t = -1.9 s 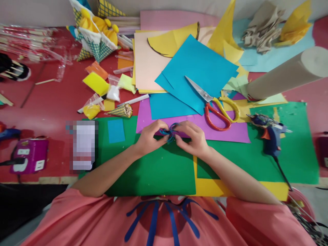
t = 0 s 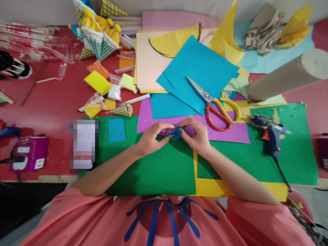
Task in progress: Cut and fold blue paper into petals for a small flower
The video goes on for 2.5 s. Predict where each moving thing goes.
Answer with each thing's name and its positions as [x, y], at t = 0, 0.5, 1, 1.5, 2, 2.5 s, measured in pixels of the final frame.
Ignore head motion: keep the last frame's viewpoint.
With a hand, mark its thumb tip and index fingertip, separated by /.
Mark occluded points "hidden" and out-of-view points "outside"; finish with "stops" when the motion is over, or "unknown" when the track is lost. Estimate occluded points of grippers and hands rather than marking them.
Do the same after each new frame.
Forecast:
left hand: [169, 134]/[173, 127] [169, 130]/[170, 129] [171, 135]/[172, 134] [171, 135]/[171, 126] [170, 132]/[168, 123] [167, 128]/[165, 124]
right hand: [180, 129]/[179, 129] [179, 128]/[181, 123] [182, 126]/[181, 127] [178, 129]/[180, 127] [181, 127]/[180, 124] [178, 132]/[171, 129]

